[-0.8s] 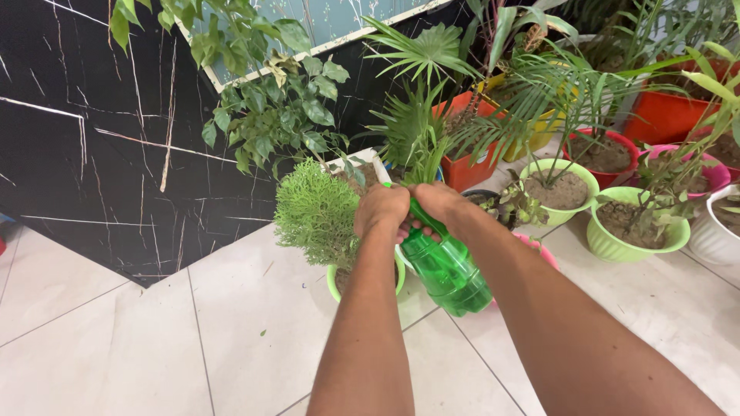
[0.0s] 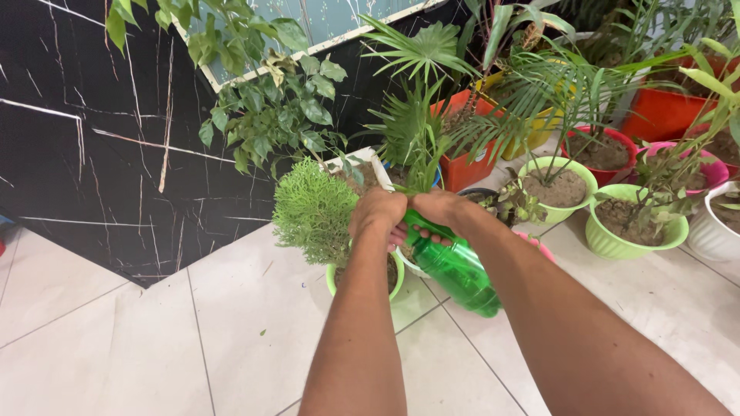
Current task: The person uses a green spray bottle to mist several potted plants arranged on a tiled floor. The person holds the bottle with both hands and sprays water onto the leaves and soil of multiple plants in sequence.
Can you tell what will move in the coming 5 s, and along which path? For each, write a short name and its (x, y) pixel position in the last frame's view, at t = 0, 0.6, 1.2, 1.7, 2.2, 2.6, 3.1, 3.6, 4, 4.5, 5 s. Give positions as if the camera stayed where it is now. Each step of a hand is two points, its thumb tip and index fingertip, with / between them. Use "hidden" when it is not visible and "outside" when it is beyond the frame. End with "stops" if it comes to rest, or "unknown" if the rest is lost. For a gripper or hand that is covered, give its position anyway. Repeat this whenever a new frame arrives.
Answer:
green spray bottle: (449, 263) (447, 264) (446, 234) (470, 223) (497, 214) (494, 226) (485, 226) (481, 224) (482, 225) (494, 220) (496, 223)
left hand: (398, 200)/(402, 223) (399, 187)/(405, 223) (425, 152)/(414, 173) (461, 148)/(447, 168) (505, 124)/(503, 149) (492, 141)/(473, 163) (473, 152)/(462, 174) (467, 155)/(464, 175) (474, 153)/(467, 168) (484, 151)/(474, 166) (489, 154)/(480, 169)
right hand: (406, 208)/(417, 226) (400, 194)/(409, 221) (440, 158)/(428, 176) (470, 150)/(459, 159) (522, 124)/(513, 152) (501, 142)/(500, 158) (481, 152)/(486, 160) (479, 152)/(485, 163) (483, 152)/(485, 161) (501, 144)/(497, 156) (497, 148)/(503, 159)

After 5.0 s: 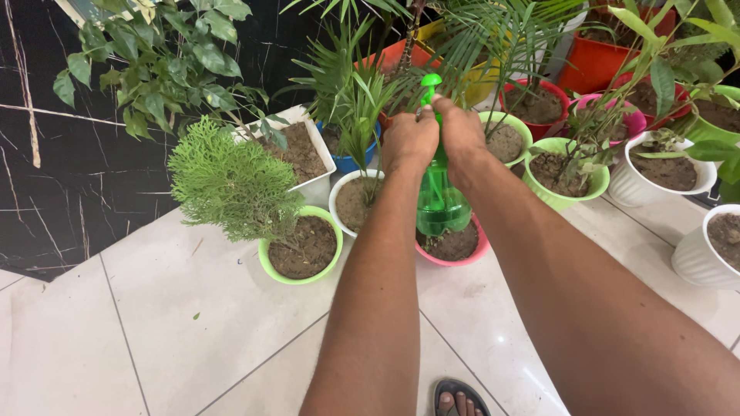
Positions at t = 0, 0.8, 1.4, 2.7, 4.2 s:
green spray bottle: (439, 181) (438, 183) (437, 181) (467, 194) (487, 209)
left hand: (429, 106)/(421, 124) (421, 106)/(418, 129) (420, 109)/(417, 132) (477, 104)/(471, 126) (453, 123)/(442, 132)
right hand: (438, 99)/(444, 112) (435, 104)/(436, 119) (438, 96)/(433, 112) (502, 103)/(494, 132) (464, 119)/(479, 148)

